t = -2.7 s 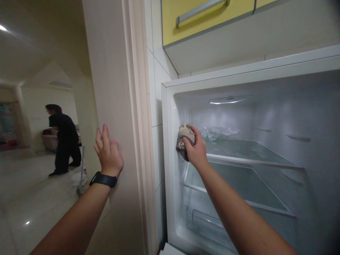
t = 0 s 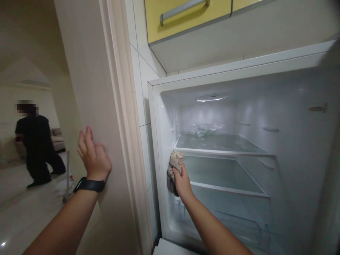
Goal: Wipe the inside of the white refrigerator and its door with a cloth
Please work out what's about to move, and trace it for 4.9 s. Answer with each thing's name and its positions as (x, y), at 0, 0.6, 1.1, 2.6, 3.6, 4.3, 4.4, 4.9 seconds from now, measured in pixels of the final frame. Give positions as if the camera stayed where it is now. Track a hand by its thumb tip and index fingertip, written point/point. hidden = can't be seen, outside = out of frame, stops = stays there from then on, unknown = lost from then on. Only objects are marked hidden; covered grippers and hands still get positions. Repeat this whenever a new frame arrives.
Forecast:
beige and gray patterned cloth: hidden (173, 189) (175, 198) (177, 201) (177, 201) (173, 165) (173, 158) (170, 132)

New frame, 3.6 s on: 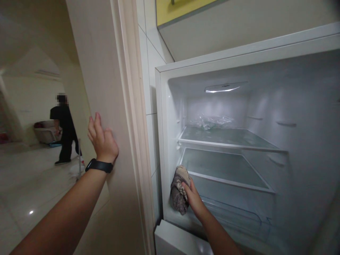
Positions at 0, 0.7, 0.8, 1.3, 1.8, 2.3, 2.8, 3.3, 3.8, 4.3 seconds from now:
beige and gray patterned cloth: (180, 189) (178, 156) (178, 149) (176, 122) (177, 138) (177, 162) (178, 181) (178, 183) (175, 194) (174, 203)
right hand: (183, 182)/(183, 174) (178, 151)/(181, 141) (177, 145)/(180, 135) (175, 121)/(179, 109) (175, 138)/(180, 127) (176, 161)/(182, 151) (178, 175)/(182, 167) (178, 178)/(182, 169) (175, 185)/(179, 174) (174, 194)/(176, 182)

